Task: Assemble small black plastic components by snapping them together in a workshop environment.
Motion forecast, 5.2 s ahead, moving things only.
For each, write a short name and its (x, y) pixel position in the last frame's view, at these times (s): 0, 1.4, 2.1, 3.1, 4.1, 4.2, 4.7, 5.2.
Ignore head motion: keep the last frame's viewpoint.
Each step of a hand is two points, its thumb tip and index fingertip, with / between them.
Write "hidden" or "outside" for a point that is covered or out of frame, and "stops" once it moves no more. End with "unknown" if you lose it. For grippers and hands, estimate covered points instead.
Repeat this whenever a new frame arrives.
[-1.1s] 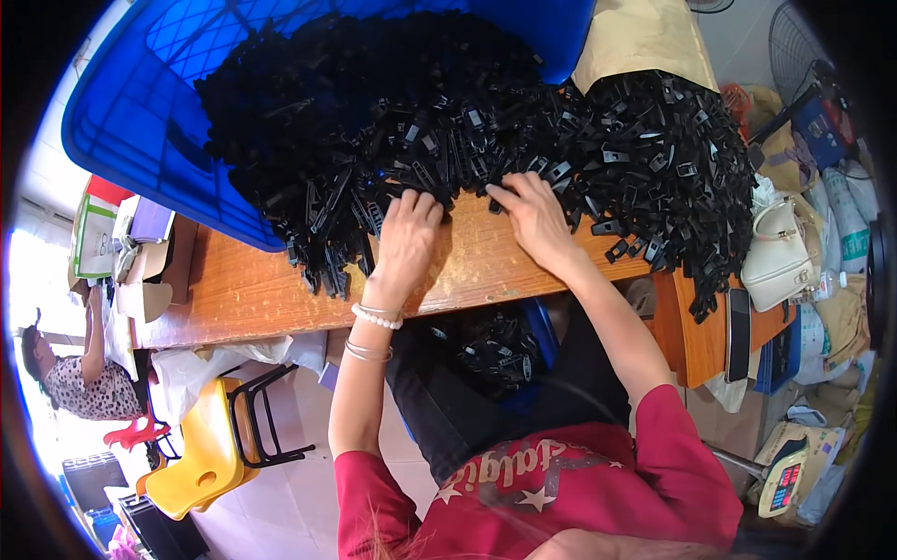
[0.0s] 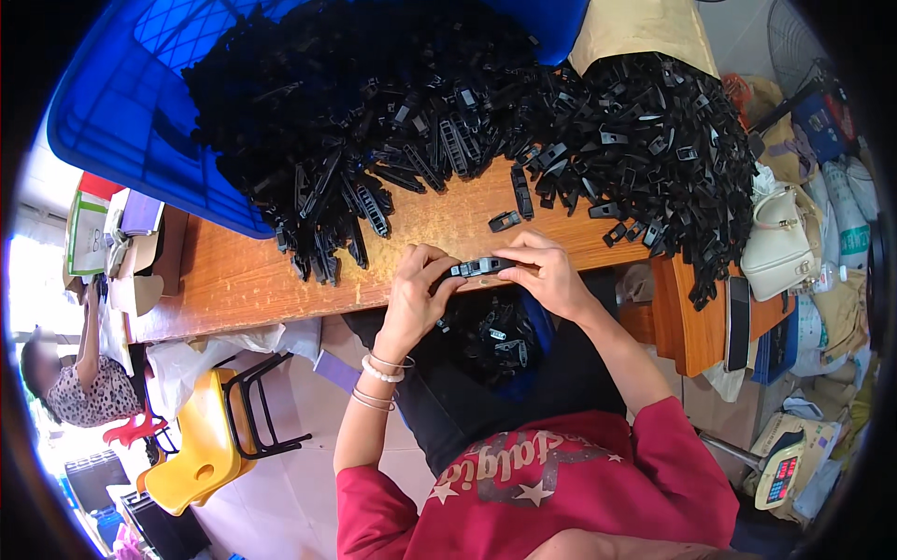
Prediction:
long black plastic clip body: (371, 210) (452, 271) hidden hidden hidden hidden hidden hidden
small black plastic cap: (505, 220) (474, 267) hidden hidden hidden hidden hidden hidden
long black plastic clip body: (394, 178) (394, 178) (433, 240) (485, 256) (493, 252) (493, 250) hidden hidden
small black plastic cap: hidden hidden (545, 189) (520, 234) (515, 261) (511, 259) hidden hidden
long black plastic clip body: (521, 192) (521, 192) (521, 192) (521, 192) (521, 192) (521, 192) (514, 179) (495, 233)
small black plastic cap: hidden hidden hidden (528, 207) (528, 207) (528, 207) (525, 211) (521, 238)
left hand: (460, 281)/(456, 264) (453, 280)/(451, 265) (447, 258)/(443, 240) (472, 273)/(469, 255) (475, 274)/(474, 259) (477, 275)/(478, 260) (497, 211)/(515, 177) (482, 253)/(479, 232)
right hand: (502, 274)/(493, 251) (489, 272)/(483, 256) (556, 199)/(550, 184) (536, 242)/(534, 223) (527, 267)/(525, 251) (519, 268)/(517, 252) (530, 221)/(533, 198) (528, 245)/(524, 224)

